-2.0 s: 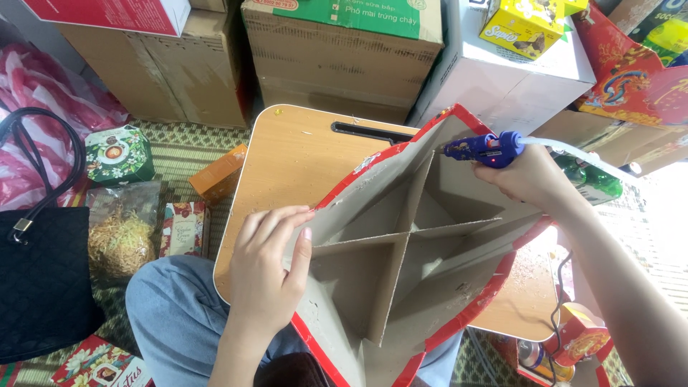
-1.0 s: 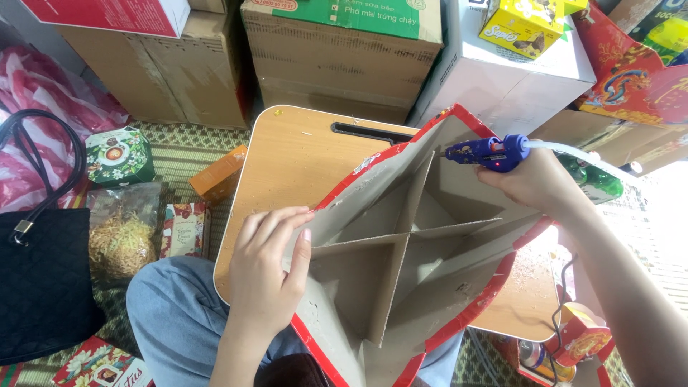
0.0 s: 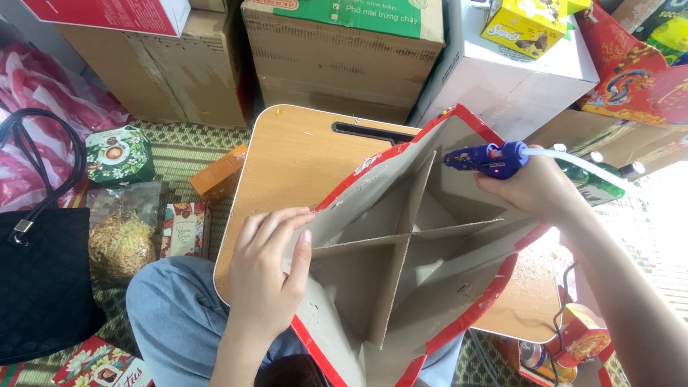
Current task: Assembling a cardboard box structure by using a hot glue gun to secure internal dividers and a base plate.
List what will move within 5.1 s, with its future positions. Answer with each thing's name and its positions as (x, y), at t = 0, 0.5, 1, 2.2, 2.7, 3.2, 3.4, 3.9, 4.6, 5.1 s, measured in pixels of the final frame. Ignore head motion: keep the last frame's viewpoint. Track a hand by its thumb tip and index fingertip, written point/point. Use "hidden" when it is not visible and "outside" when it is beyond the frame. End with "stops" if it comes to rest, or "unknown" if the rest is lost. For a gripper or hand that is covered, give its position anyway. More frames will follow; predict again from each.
blue hot glue gun: (489, 160) (486, 163) (484, 166) (481, 172) (480, 177) (479, 178) (483, 178) (480, 180) (478, 185) (476, 188)
right hand: (480, 180)/(501, 176) (475, 185)/(495, 178) (474, 186)/(492, 174) (473, 192)/(492, 165) (475, 196)/(491, 178) (476, 199)/(493, 196) (475, 200)/(496, 177) (475, 202)/(495, 197) (474, 205)/(492, 209) (473, 208)/(489, 207)

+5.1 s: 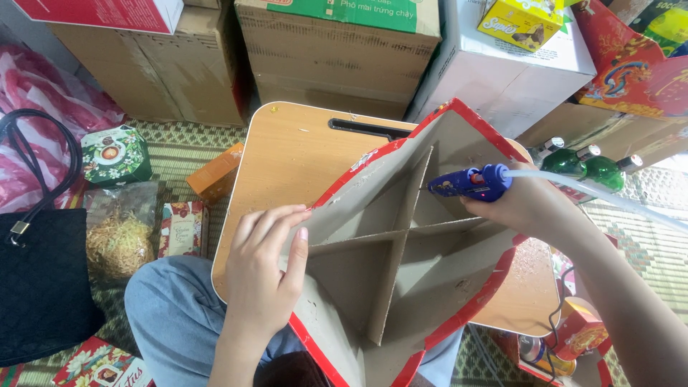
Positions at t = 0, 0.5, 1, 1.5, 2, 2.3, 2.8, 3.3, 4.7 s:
blue hot glue gun: (473, 184) (473, 186) (468, 189) (469, 193) (466, 195) (465, 197) (464, 202) (464, 205) (462, 210)
right hand: (470, 204)/(486, 203) (470, 205)/(492, 204) (499, 210)/(469, 201) (471, 215)/(491, 212) (468, 218)/(494, 207) (466, 219)/(493, 208) (526, 214)/(475, 214) (464, 229)/(482, 211) (466, 235)/(488, 216)

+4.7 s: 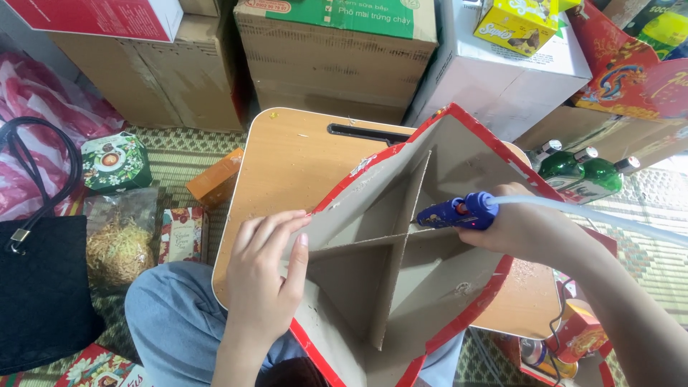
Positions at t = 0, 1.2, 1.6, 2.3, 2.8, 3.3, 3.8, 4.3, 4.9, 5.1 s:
blue hot glue gun: (461, 213) (468, 198) (465, 196) (468, 190) (470, 188) (469, 193) (464, 201) (465, 201) (467, 197) (469, 193)
right hand: (465, 237)/(486, 219) (469, 221)/(495, 212) (467, 219)/(493, 202) (470, 213)/(488, 207) (473, 211)/(491, 211) (468, 217)/(494, 213) (464, 224)/(490, 215) (466, 224)/(490, 215) (468, 221)/(486, 216) (469, 218)/(492, 218)

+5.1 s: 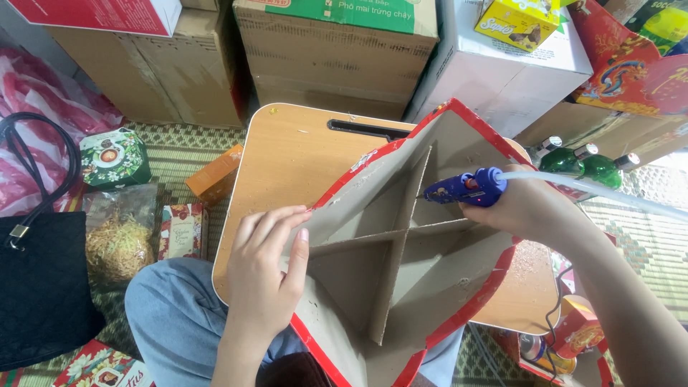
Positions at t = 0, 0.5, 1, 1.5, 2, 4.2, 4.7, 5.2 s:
blue hot glue gun: (469, 188) (650, 193) (549, 228) (545, 218) (551, 236) stops
red cardboard gift box with dividers: (405, 236) (414, 242) (413, 256) (388, 236) (385, 244) (347, 214) (359, 227) (374, 242)
left hand: (304, 236)/(311, 217) (301, 243)/(309, 222) (278, 251)/(276, 216) (264, 303)/(259, 275) (236, 199)/(251, 195) (199, 216)/(210, 207) (212, 226)/(225, 205) (220, 228)/(227, 197)
right hand: (469, 213)/(492, 213) (608, 217)/(619, 192) (539, 253)/(553, 230) (534, 238)/(562, 213) (674, 373)/outside outside unknown

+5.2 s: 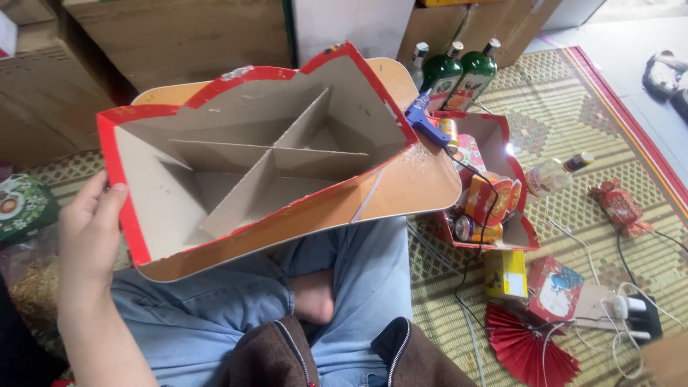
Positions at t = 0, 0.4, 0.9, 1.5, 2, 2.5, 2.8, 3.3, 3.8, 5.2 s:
red cardboard gift box with dividers: (261, 159) (114, 190) (234, 176) stops
flat brown cardboard sheet: (667, 365) (327, 118) (257, 129) (212, 56) (207, 80) (242, 133) (209, 108) (172, 102) (182, 120) (130, 171)
left hand: (117, 192)/(119, 167) (20, 186)/(96, 154) (62, 174)/(95, 172) (136, 161)/(135, 136) (138, 186)/(152, 171) (159, 213)/(176, 199) (118, 230)/(130, 212) (114, 257)/(101, 236) (132, 249)/(123, 231) (226, 222)/(235, 207)
right hand: (574, 367)/(593, 363) (370, 178)/(375, 192) (398, 74)/(368, 85) outside (35, 104)/(19, 103) outside outside (227, 157)/(223, 128) (293, 125)/(295, 113) (501, 148)/(504, 135)

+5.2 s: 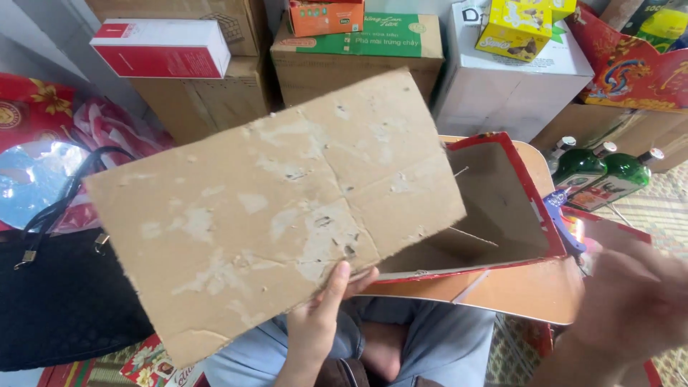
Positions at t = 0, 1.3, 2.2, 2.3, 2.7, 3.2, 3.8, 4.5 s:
red cardboard gift box with dividers: (473, 215) (403, 210) stops
flat brown cardboard sheet: (282, 210) (417, 208) (398, 216) (397, 214) (399, 221) (400, 217) (394, 223) (394, 223)
left hand: (345, 277)/(354, 263) (293, 233)/(279, 193) (370, 258)/(375, 217) (367, 257)/(374, 215) (357, 262)/(383, 202) (361, 261)/(385, 200) (384, 151)/(386, 162) (385, 163)/(379, 166)
right hand: outside (533, 210)/(549, 199) (478, 224)/(511, 225) (471, 242)/(464, 176) (476, 265)/(438, 181) (480, 257)/(411, 180) (455, 225)/(398, 179) (446, 224)/(393, 183)

